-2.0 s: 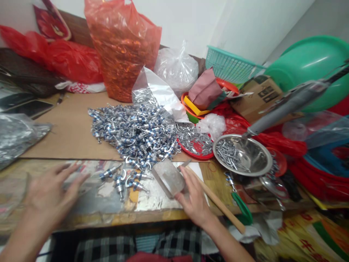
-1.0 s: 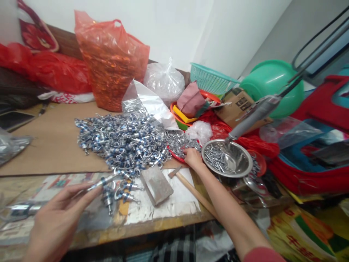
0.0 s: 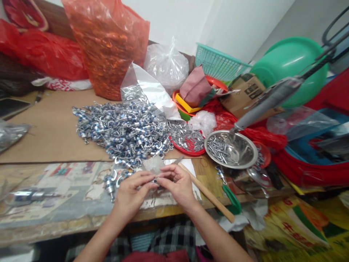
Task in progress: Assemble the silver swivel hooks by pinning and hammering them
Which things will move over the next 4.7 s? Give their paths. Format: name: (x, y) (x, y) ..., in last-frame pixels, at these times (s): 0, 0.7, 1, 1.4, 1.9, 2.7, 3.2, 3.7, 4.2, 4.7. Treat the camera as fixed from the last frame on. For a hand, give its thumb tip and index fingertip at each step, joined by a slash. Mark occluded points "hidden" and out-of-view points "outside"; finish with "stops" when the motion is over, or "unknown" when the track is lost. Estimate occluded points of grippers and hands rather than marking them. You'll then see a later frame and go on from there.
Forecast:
silver swivel hook with blue bands: (155, 181) (155, 185) (153, 189) (144, 186) (154, 187) stops
left hand: (154, 183)/(157, 177) (152, 184)/(155, 187) (151, 187)/(156, 189) (148, 188)/(142, 166) (155, 183)/(149, 162) (155, 184)/(148, 159) stops
right hand: (158, 180)/(161, 171) (165, 196)/(153, 191) (164, 195)/(151, 193) (151, 196)/(151, 181) (159, 197)/(161, 170) (183, 146)/(181, 143) (154, 177)/(149, 179) (149, 176)/(146, 175) (150, 175)/(147, 177) (173, 170)/(168, 166)

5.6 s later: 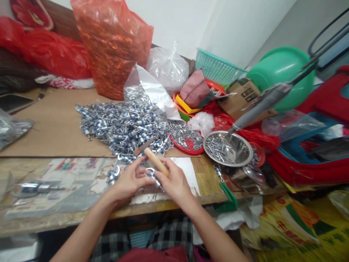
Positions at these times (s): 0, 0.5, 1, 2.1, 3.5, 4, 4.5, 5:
wooden-handled hammer: (165, 171) (162, 170) (166, 167) (192, 196) (199, 171) stops
left hand: (156, 179)/(150, 157) (155, 179)/(150, 156) (155, 179)/(149, 156) (157, 179)/(150, 155) (159, 177)/(159, 175) (156, 175)/(158, 173) (155, 171)/(153, 160) (158, 178)/(157, 158)
right hand: (158, 171)/(158, 160) (158, 171)/(157, 157) (154, 172)/(153, 155) (188, 195)/(178, 181) (184, 143)/(185, 141) (185, 142)/(186, 139) (182, 143)/(181, 142) (163, 174)/(163, 171)

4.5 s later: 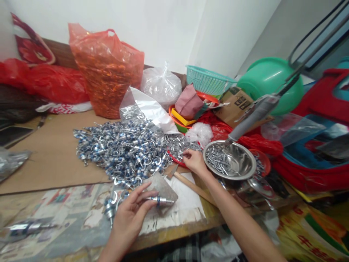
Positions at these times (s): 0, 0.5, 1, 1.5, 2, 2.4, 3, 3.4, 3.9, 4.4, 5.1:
wooden-handled hammer: (196, 189) (196, 189) (196, 189) (196, 189) (196, 189) (196, 189) (196, 189) (196, 189) (196, 189) (199, 196) (200, 221)
silver swivel hook with blue bands: (158, 200) (158, 204) (162, 209) (164, 211) (161, 212) (155, 208) stops
left hand: (153, 197)/(151, 184) (156, 206)/(154, 183) (158, 209)/(163, 199) (157, 209)/(162, 205) (156, 208)/(161, 208) (157, 212)/(153, 192) (155, 201)/(147, 182) stops
right hand: (181, 159)/(180, 157) (160, 204)/(160, 201) (169, 209)/(166, 206) (169, 214)/(167, 203) (168, 221)/(159, 215) (162, 213)/(158, 210) (187, 159)/(184, 155) (164, 195)/(157, 198) (161, 205)/(152, 204) (183, 194)/(177, 181) (196, 218)/(181, 203)

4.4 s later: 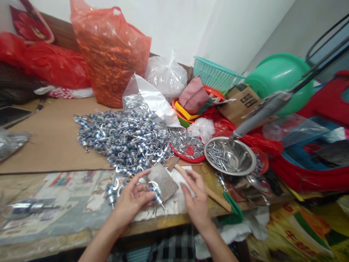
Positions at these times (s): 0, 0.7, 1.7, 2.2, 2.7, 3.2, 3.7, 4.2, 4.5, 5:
wooden-handled hammer: (201, 187) (200, 209) (195, 180) stops
silver swivel hook with blue bands: hidden hidden (159, 194) (162, 195) (159, 200) (156, 209) (152, 244) outside (152, 232) (160, 201)
left hand: (157, 191)/(150, 171) (157, 191)/(148, 170) (155, 194)/(156, 196) (157, 194)/(160, 195) (156, 197)/(159, 198) (155, 206)/(156, 188) (148, 221)/(153, 222) (152, 233)/(154, 226) (156, 225)/(144, 192) (161, 196)/(153, 179)
right hand: (184, 184)/(179, 172) (196, 207)/(183, 192) (183, 150)/(184, 146) (190, 150)/(190, 146) (185, 148)/(186, 145) (159, 206)/(158, 209) (165, 234)/(155, 234) (162, 246)/(157, 245) (166, 219)/(162, 214) (187, 151)/(186, 150)

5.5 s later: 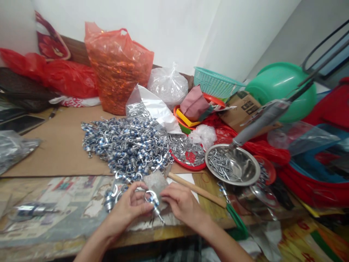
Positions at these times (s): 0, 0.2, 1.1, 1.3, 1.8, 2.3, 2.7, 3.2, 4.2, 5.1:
wooden-handled hammer: (195, 188) (195, 188) (202, 198) (202, 209) (194, 207) (196, 202) stops
silver swivel hook with blue bands: (155, 205) (154, 206) (153, 206) (154, 206) (150, 210) (91, 197) (46, 187) stops
silver swivel hook with blue bands: hidden hidden hidden hidden hidden (108, 203) (109, 212) (148, 201) (158, 203) (157, 208)
left hand: (154, 203)/(147, 189) (154, 203)/(147, 189) (154, 203)/(146, 190) (153, 204)/(146, 189) (148, 204)/(139, 189) (82, 203)/(91, 190) (109, 215)/(112, 207) (146, 204)/(149, 197) (154, 203)/(155, 202) (155, 206)/(151, 191)
right hand: (166, 196)/(159, 198) (161, 200)/(156, 204) (190, 192)/(187, 186) (193, 212)/(183, 193) (188, 202)/(182, 186) (187, 164)/(185, 159) (179, 156)/(178, 154) (189, 154)/(186, 151) (167, 215)/(156, 213) (156, 217)/(155, 211)

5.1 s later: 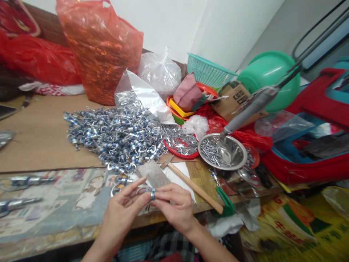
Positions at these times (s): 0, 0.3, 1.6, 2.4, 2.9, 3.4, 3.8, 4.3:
wooden-handled hammer: (193, 186) (193, 186) (193, 186) (193, 186) (193, 186) (196, 190) (193, 198) (193, 188)
left hand: (150, 192)/(146, 179) (148, 187)/(138, 169) (147, 189)/(141, 164) (146, 190)/(143, 165) (146, 189)/(148, 170) (146, 190)/(145, 166) (147, 189)/(142, 163) (146, 188)/(148, 183)
right hand: (152, 202)/(150, 197) (174, 155)/(170, 155) (181, 145)/(177, 144) (153, 184)/(144, 188) (157, 193)/(144, 189) (184, 181)/(182, 176) (186, 198)/(174, 183) (181, 180)/(178, 170)

